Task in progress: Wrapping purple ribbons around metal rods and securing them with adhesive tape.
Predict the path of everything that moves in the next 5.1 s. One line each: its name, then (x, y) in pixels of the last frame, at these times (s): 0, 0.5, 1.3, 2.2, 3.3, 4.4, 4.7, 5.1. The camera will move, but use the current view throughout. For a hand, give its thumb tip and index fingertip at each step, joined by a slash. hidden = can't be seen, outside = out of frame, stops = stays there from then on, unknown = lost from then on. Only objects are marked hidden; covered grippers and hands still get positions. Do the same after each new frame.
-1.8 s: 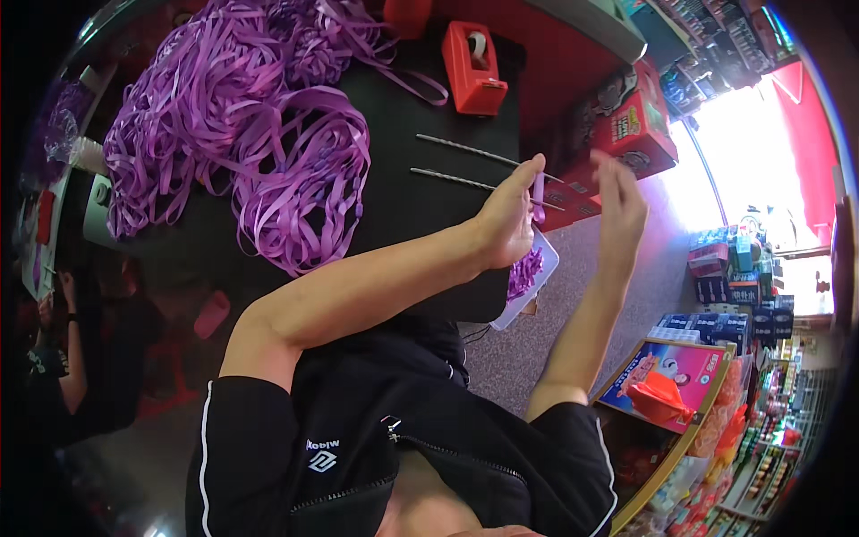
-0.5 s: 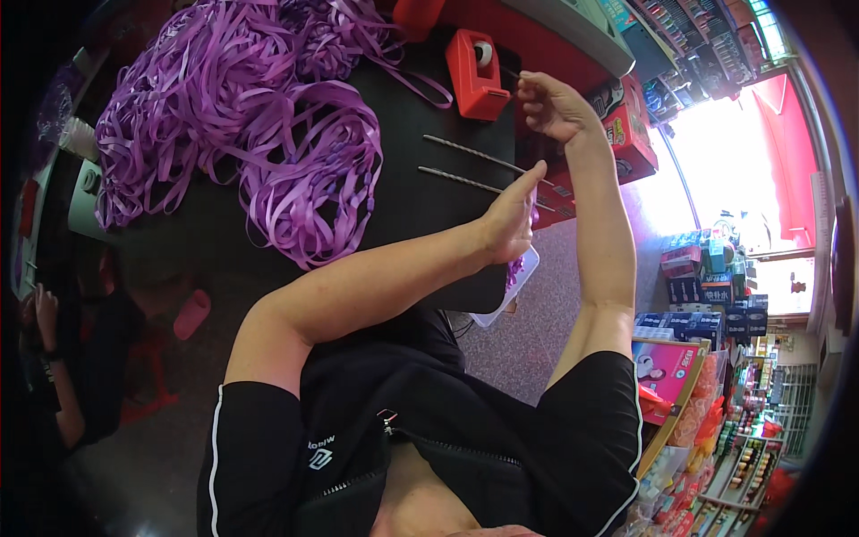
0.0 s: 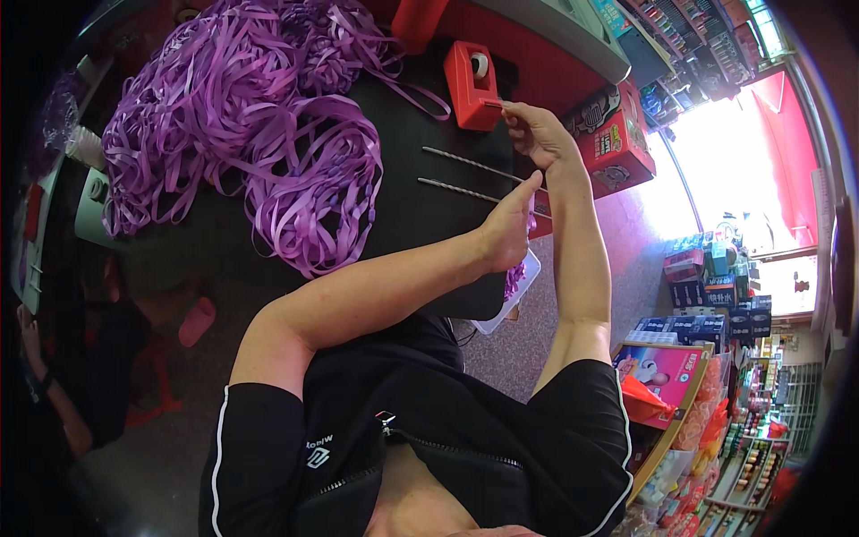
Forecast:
piece of clear tape: (493, 103) (494, 103) (531, 150) (552, 208) hidden hidden hidden hidden
left hand: (539, 172)/(545, 182) (539, 174)/(562, 178) (535, 172)/(544, 173) (551, 210)/(550, 210) (531, 175)/(537, 180) stops
right hand: (507, 103)/(508, 114) (499, 108)/(500, 115) (548, 139)/(537, 148) (555, 220)/(549, 211) (535, 186)/(531, 187) (532, 190)/(534, 194) (532, 192)/(534, 195) (526, 195)/(536, 191)

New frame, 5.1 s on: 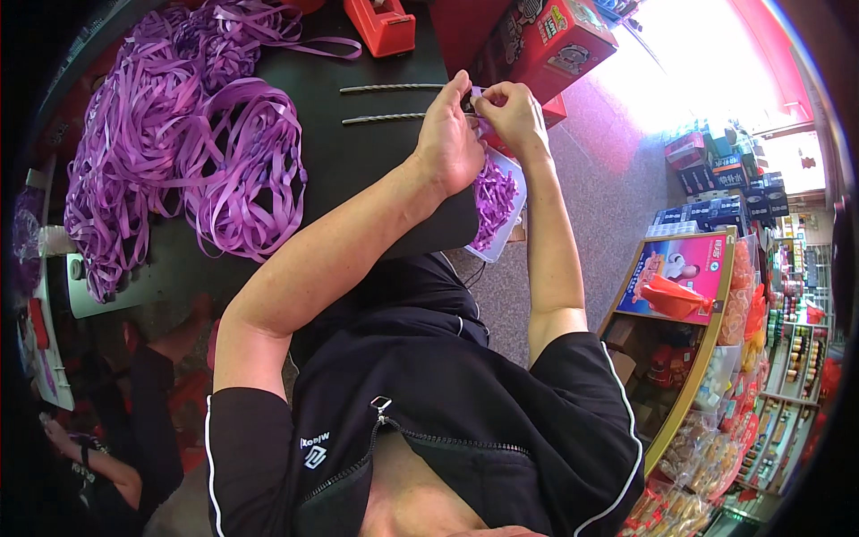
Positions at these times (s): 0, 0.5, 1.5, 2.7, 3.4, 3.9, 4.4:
right hand: (478, 104)/(489, 97) (482, 109)/(466, 106) (492, 102)/(477, 103) (469, 106)/(460, 107) (500, 108)/(493, 113) (472, 103)/(483, 102) (489, 103)/(487, 106)

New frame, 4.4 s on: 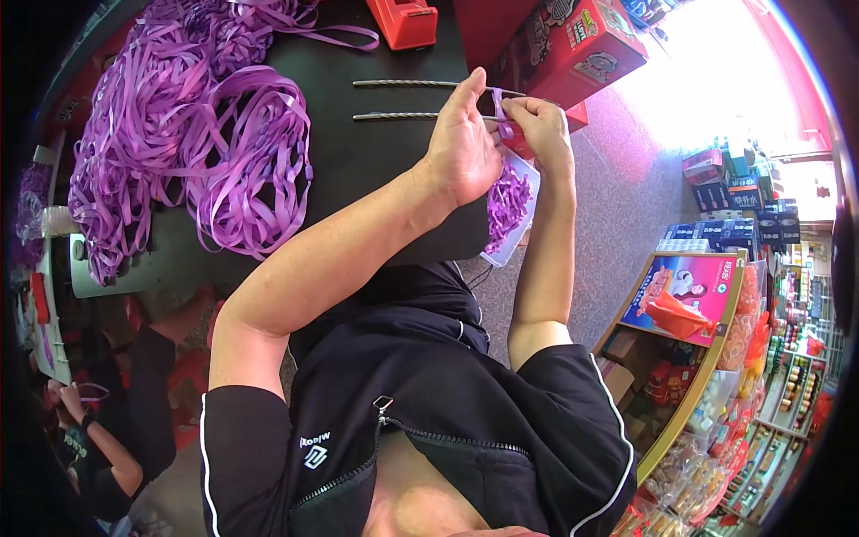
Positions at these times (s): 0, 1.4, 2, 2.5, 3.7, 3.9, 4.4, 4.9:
left hand: (480, 70)/(498, 84) (491, 76)/(492, 92) (478, 97)/(457, 56) unknown
right hand: (510, 105)/(507, 108) (501, 101)/(486, 108) (498, 89)/(489, 86) (510, 99)/(497, 108) (550, 138)/(547, 135) (522, 168)/(527, 161) (568, 103)/(557, 92) (309, 124)/(336, 111)

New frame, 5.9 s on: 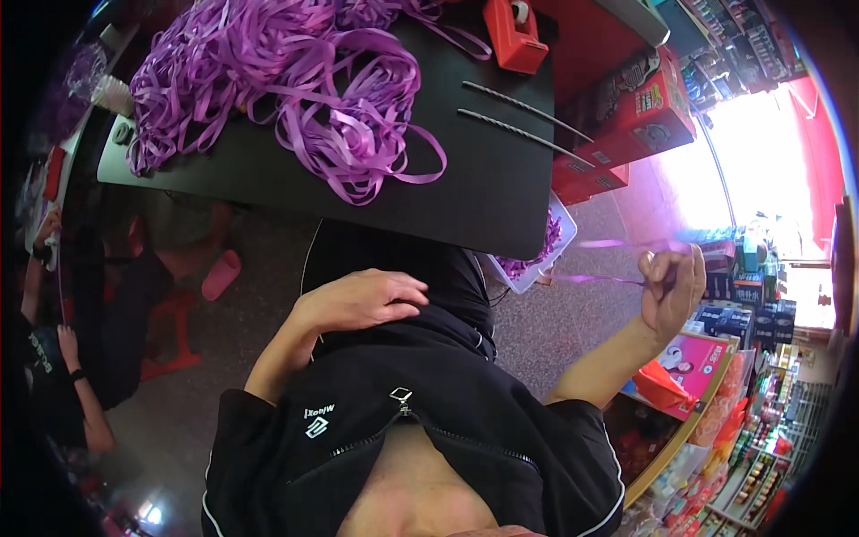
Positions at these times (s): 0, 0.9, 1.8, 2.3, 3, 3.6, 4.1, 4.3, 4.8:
purple ribbon: (611, 262) (582, 221) (570, 152) (562, 139) (559, 146) (542, 147) (530, 160) stops
left hand: (407, 310)/(414, 297) (641, 219)/(628, 218) (569, 112)/(567, 106) (578, 122)/(575, 115) (571, 130)/(567, 123) (567, 127)/(560, 120) stops
right hand: (685, 253)/(672, 251) (634, 229)/(620, 218) (585, 147)/(577, 140) (566, 139)/(559, 132) (564, 142)/(559, 136) (540, 141)/(541, 134) (501, 192)/(502, 189) (503, 187)/(500, 183) (499, 199)/(502, 198)

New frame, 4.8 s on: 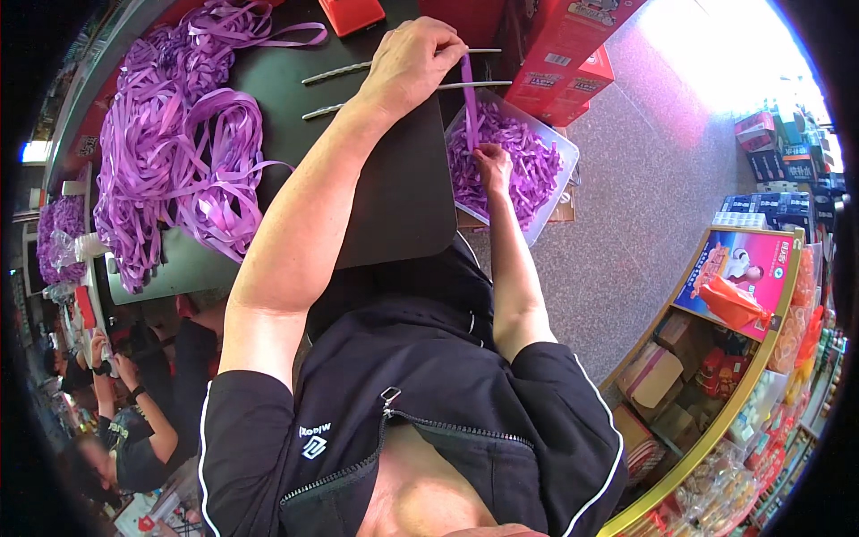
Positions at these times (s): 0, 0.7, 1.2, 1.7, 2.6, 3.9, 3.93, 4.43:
purple ribbon: (470, 105) (460, 121) (473, 170) (480, 185) (500, 189) (500, 107) (504, 91) (468, 6)
left hand: (462, 49)/(454, 44) (464, 46)/(454, 42) (458, 45)/(453, 40) (458, 46)/(454, 44) (465, 47)/(458, 45) (470, 52)/(460, 48) (470, 52)/(461, 48) (446, 59)/(452, 52)
right hand: (474, 151)/(478, 147) (461, 187)/(461, 179) (478, 291)/(475, 281) (492, 313)/(486, 308) (505, 355)/(512, 334) (603, 274)/(572, 195) (637, 209)/(587, 130) outside

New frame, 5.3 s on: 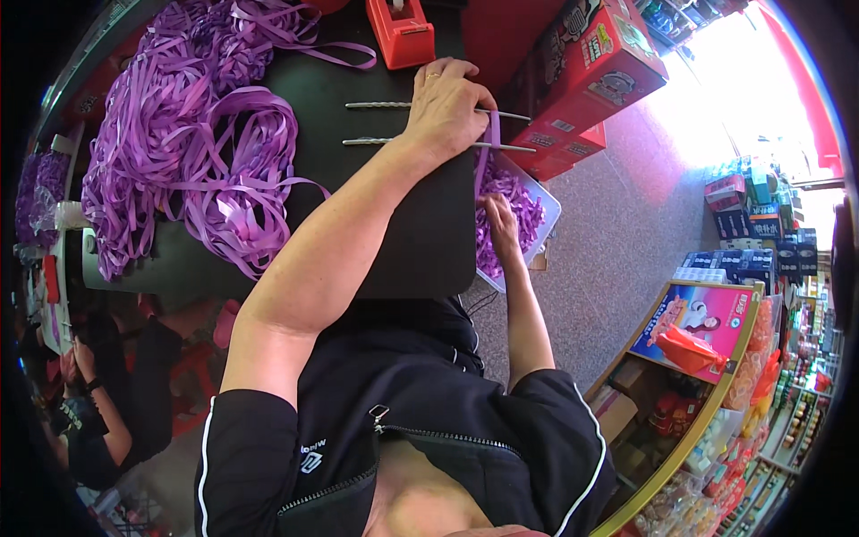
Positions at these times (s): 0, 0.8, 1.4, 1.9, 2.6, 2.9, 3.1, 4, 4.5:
purple ribbon: (489, 145) (505, 143) (496, 111) (494, 130) (495, 136) (498, 136) (487, 124) hidden hidden
piece of clear tape: hidden hidden hidden hidden hidden hidden hidden (417, 3) (420, 25)
left hand: (478, 110)/(489, 104) (477, 109)/(488, 104) (478, 113)/(484, 103) (478, 109)/(489, 104) (490, 98)/(488, 92) (510, 108)/(497, 126) (489, 82)/(517, 113) (482, 84)/(531, 92) (473, 81)/(511, 78)
right hand: (486, 201)/(476, 200) (595, 177)/(544, 154) (511, 63)/(490, 71) (505, 153)/(487, 151) (531, 122)/(495, 154) (537, 113)/(498, 149) (535, 114)/(493, 147) outside/(423, 9) (429, 19)/(439, 32)

